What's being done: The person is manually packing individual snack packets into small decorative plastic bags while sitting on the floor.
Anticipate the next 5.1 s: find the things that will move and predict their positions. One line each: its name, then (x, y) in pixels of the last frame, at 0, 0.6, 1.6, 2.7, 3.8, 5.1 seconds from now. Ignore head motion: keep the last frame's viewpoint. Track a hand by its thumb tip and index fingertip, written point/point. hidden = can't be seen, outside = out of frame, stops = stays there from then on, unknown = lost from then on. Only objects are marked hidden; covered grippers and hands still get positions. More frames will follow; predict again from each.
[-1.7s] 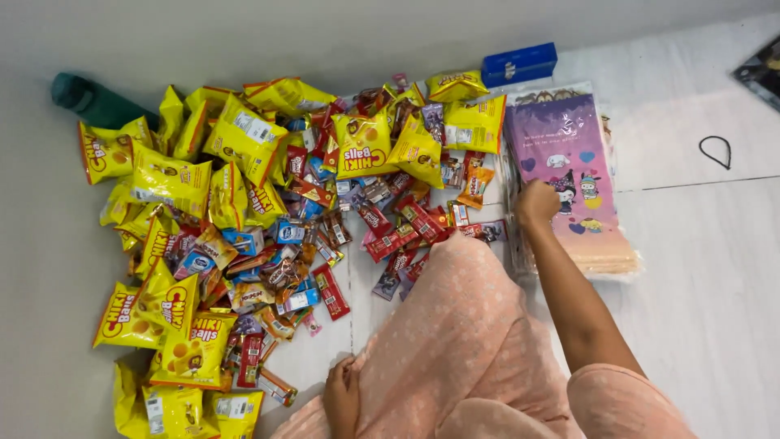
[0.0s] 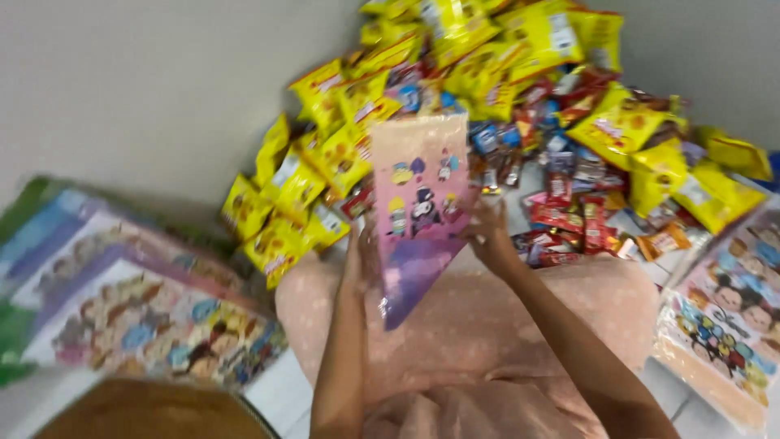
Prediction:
pink and purple cartoon plastic bag: (418, 207) (427, 210) (413, 208) (418, 203) (409, 207) (398, 210)
small pink and white snack packet: hidden (525, 208) (525, 208) (534, 200) (435, 251) (424, 250)
red snack packet: hidden (558, 184) (558, 184) (558, 184) (558, 184) (470, 221)
left hand: (356, 217)/(373, 211) (400, 246)/(383, 235) (408, 248)/(403, 234) (399, 267)/(408, 254) (395, 257)/(411, 234) (393, 256)/(406, 232)
right hand: (466, 235)/(458, 236) (466, 272)/(457, 243) (453, 261)/(453, 254) (516, 222)/(534, 193) (445, 258)/(441, 238) (460, 223)/(479, 214)

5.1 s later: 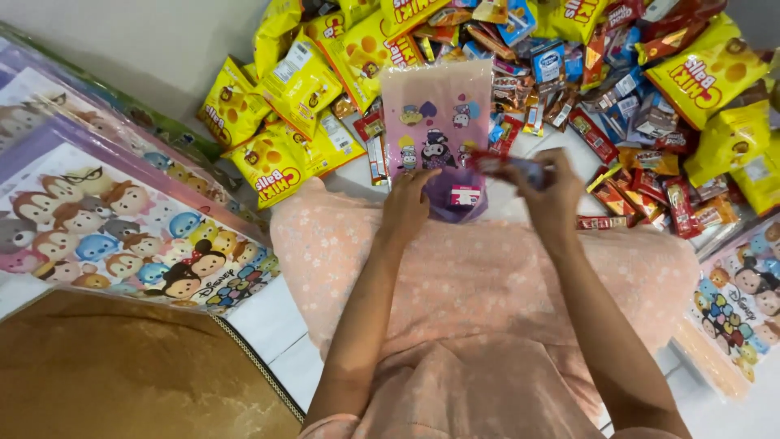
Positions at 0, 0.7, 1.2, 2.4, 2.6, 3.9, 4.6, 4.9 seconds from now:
brown and gold snack bar: (534, 116) (534, 116) (539, 114) (446, 185) (435, 188) (435, 186) (417, 190) (414, 190)
brown snack bar: (561, 110) (561, 110) (561, 110) (561, 110) (561, 110) (453, 180) (433, 192) (433, 196)
left hand: (419, 197)/(439, 171) (433, 192)/(442, 170) (428, 190)/(439, 164) (418, 194)/(434, 167) (419, 195)/(435, 163) (420, 196)/(439, 166) (426, 206)/(424, 181) (430, 209)/(426, 172)
right hand: (508, 170)/(533, 163) (492, 166)/(505, 155) (521, 144)/(530, 129) (431, 189)/(442, 174) (429, 206)/(432, 166) (458, 169)/(464, 158) (429, 194)/(439, 179) (477, 191)/(474, 175)

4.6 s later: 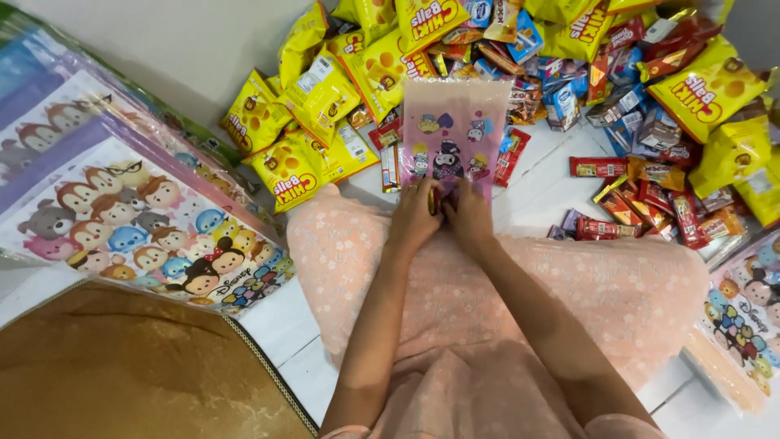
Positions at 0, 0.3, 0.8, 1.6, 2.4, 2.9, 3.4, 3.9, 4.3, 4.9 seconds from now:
pink and purple cartoon plastic bag: (452, 149) (454, 152) (454, 153) (501, 156) (498, 145) (473, 126) (468, 127) (457, 131) (458, 134) (453, 139)
left hand: (442, 215)/(441, 190) (446, 218)/(442, 182) (414, 202)/(428, 187) (420, 119)/(429, 115) (413, 97)/(404, 78) (446, 198)/(420, 174) (438, 204)/(434, 201) (439, 214)/(433, 205) stops
right hand: (444, 204)/(454, 189) (491, 201)/(488, 186) (482, 200)/(491, 191) (607, 122)/(600, 128) (613, 62)/(606, 71) (499, 190)/(510, 173) (479, 207)/(494, 177) (464, 215)/(481, 182) (464, 223)/(498, 178) (513, 181)/(520, 176)

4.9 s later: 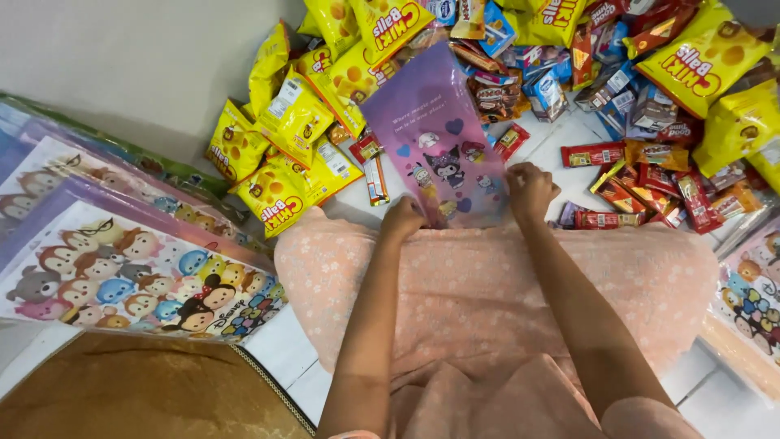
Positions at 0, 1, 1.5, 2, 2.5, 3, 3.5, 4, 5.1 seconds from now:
pink and purple cartoon plastic bag: (436, 140) (439, 138) (438, 138) (449, 141) (445, 135) (462, 124) (468, 114) (450, 133) (480, 154)
left hand: (431, 222)/(421, 209) (438, 220)/(425, 205) (433, 217)/(423, 204) (427, 211)/(423, 204) (418, 195)/(411, 190) (423, 161)/(422, 163) (456, 193)/(427, 157) (439, 179)/(437, 168) (445, 161)/(433, 143)
right hand: (504, 176)/(511, 170) (467, 204)/(518, 168) (463, 189)/(510, 156) (477, 202)/(519, 184) (488, 173)/(507, 170) (508, 165)/(512, 168) (483, 199)/(502, 163) (474, 196)/(489, 164) (522, 160)/(532, 136)

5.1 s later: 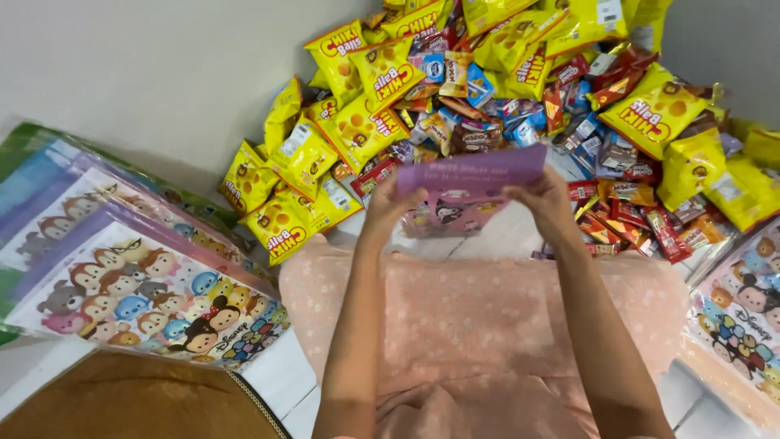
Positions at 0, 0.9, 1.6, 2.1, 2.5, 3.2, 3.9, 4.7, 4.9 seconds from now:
pink and purple cartoon plastic bag: (463, 189) (472, 202) (482, 198) (497, 181) (493, 192) (504, 190) (488, 202) (475, 208) (468, 206)
left hand: (432, 194)/(423, 179) (418, 170)/(441, 163) (444, 198)/(444, 208) (446, 204)/(455, 169) (445, 227)/(451, 168) (448, 232)/(461, 175) (458, 211)/(458, 163) (355, 206)/(356, 162) (327, 190)/(325, 162)
right hand: (501, 194)/(508, 174) (548, 161)/(521, 160) (534, 173)/(526, 165) (576, 152)/(584, 95) (537, 123)/(533, 113) (581, 99)/(587, 97) (538, 179)/(541, 172) (576, 149)/(560, 150) (564, 157)/(537, 148)

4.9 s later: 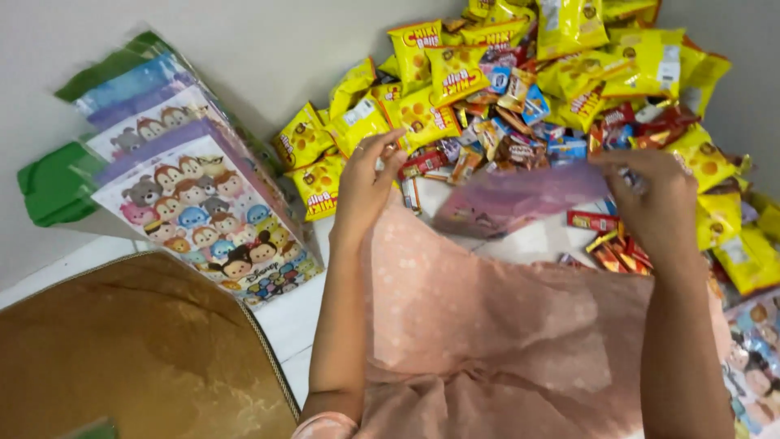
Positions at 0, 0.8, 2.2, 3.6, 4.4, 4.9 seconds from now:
pink and purple cartoon plastic bag: (518, 199) (539, 188) (533, 180) (533, 185) (533, 176) (530, 183)
yellow Chiki Balls packet: (423, 118) (391, 60) (378, 70) stops
left hand: (406, 152)/(408, 130) (419, 128)/(417, 80) (392, 157)/(415, 129) (419, 153)/(434, 131) (437, 158)/(442, 151) (430, 175)/(436, 161)
right hand: (614, 174)/(593, 161) (592, 203)/(587, 164) (580, 192)/(576, 153) (584, 203)/(577, 157) (574, 196)/(576, 149) (568, 218)/(574, 157)

